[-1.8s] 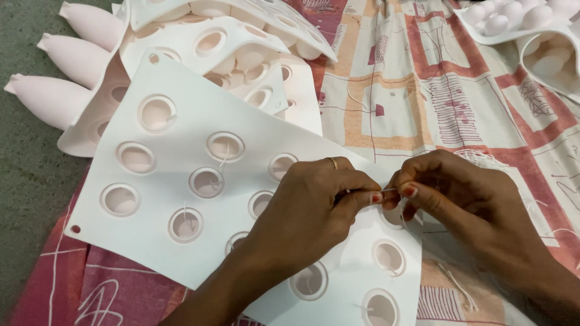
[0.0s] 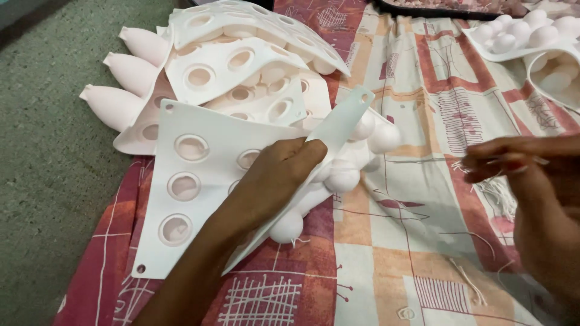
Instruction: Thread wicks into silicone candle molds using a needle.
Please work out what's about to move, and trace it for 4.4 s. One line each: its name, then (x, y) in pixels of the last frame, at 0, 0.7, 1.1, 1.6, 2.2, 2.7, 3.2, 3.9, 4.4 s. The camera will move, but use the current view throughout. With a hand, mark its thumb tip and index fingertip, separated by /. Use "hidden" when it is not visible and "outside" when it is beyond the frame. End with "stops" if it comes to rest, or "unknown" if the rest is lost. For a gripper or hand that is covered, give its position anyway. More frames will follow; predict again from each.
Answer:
white silicone mold with round cavities: (258, 177) (260, 178) (258, 178) (260, 180) (263, 187) (284, 196) (285, 201) (278, 218) (278, 218)
long metal needle: hidden (406, 191) (399, 188) (380, 192) (364, 200) hidden hidden (354, 197) hidden
short white wick: hidden (479, 202) (471, 205) (434, 218) (369, 204) (451, 225) hidden hidden hidden
left hand: (330, 155)/(340, 169) (275, 180)/(284, 186) (322, 151)/(336, 168) (327, 149)/(341, 167) (338, 164)/(334, 175) (327, 193)/(344, 190) (340, 195)/(344, 192) (351, 184)/(350, 172) (366, 211)/(385, 193)

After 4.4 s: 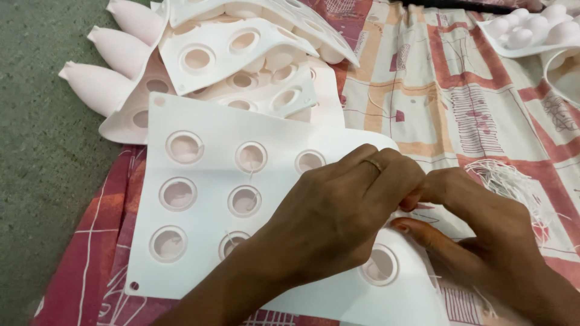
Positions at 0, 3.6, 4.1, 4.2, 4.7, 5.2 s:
long metal needle: hidden hidden hidden hidden (393, 171) (329, 159)
left hand: (385, 204)/(411, 185) (370, 171)/(363, 167) (377, 183)/(387, 147) (378, 184)/(384, 162) (370, 144)/(371, 144) (308, 103)/(324, 109)

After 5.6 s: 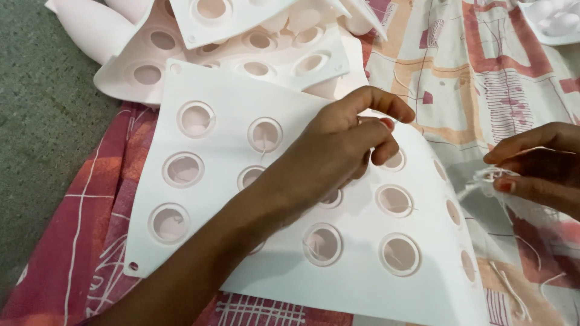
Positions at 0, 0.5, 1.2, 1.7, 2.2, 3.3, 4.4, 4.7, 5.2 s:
long metal needle: (395, 122) (413, 181) (415, 174) (412, 179) (405, 177) (405, 172) (430, 197) (434, 197) (432, 202)
short white wick: hidden hidden (440, 205) (435, 212) (439, 203) (440, 192) (427, 197) (434, 197) (436, 199)
bunch of white wicks: (503, 186) (483, 222) (530, 207) (515, 207) (515, 207) hidden hidden hidden hidden
left hand: (386, 129)/(408, 121) (451, 238)/(421, 206) (417, 200)/(409, 205) (431, 202)/(414, 205) (424, 201)/(424, 204) (431, 190)/(421, 196) (423, 206)/(415, 198) (430, 205)/(416, 201) (432, 204)/(421, 203)
right hand: (506, 185)/(501, 159) (467, 210)/(464, 184) (497, 188)/(491, 166) (447, 219)/(438, 181) (454, 211)/(443, 201) (448, 201)/(441, 192) (464, 190)/(449, 197) (456, 200)/(446, 186) (454, 203)/(441, 195)

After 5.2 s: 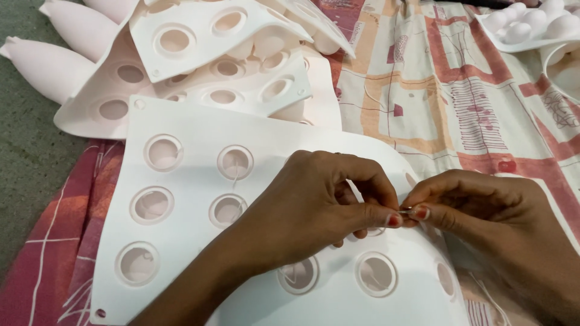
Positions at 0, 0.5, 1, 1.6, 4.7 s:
white silicone mold with round cavities: (285, 219) (285, 219) (285, 219) (285, 219) (303, 179)
short white wick: (401, 213) (400, 213) (397, 214) (396, 212) (479, 255)
left hand: (397, 218)/(389, 217) (396, 218)/(388, 217) (393, 219)/(386, 217) (392, 218)/(383, 217) (319, 153)/(319, 155)
right hand: (426, 211)/(414, 204) (425, 215)/(413, 208) (421, 215)/(411, 211) (419, 219)/(408, 210) (554, 241)/(529, 225)

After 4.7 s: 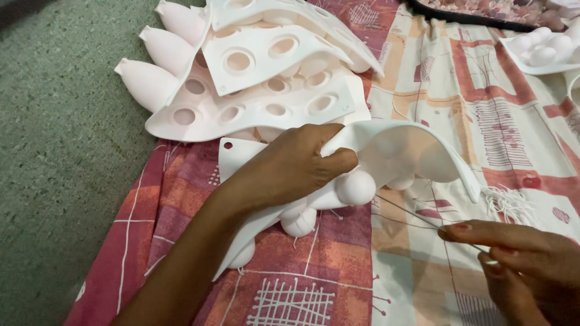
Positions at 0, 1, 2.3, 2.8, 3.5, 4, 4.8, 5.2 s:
white silicone mold with round cavities: (331, 181) (338, 188) (351, 183) (350, 189) (367, 230) (375, 230) (365, 233) (368, 234)
long metal needle: (426, 220) (398, 214) (387, 214) (373, 208) (357, 201) (384, 183) (377, 221) (396, 219)
short white wick: (491, 263) (441, 250) (398, 247) (376, 213) hidden hidden hidden hidden
left hand: (346, 160)/(344, 162) (355, 165)/(357, 167) (366, 176)/(370, 172) (373, 197)/(377, 176) (356, 196)/(360, 186) (390, 172)/(392, 162) (393, 259)/(402, 178) (395, 260)/(408, 183)
right hand: (563, 250)/(538, 234) (451, 255)/(450, 233) (408, 268)/(406, 243) (392, 242)/(389, 221) unknown

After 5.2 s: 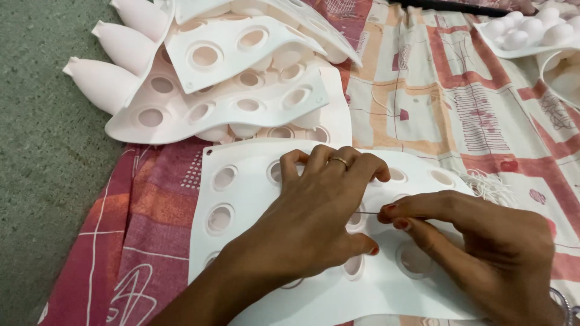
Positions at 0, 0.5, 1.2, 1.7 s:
long metal needle: (373, 213) (413, 198) (383, 231) (383, 231)
left hand: (373, 256)/(383, 174) (367, 254)/(370, 179) (326, 221)/(331, 219) (331, 215)/(316, 220)
right hand: (411, 225)/(400, 206) (467, 199)/(454, 189) (439, 253)/(429, 247) (433, 249)/(431, 237)

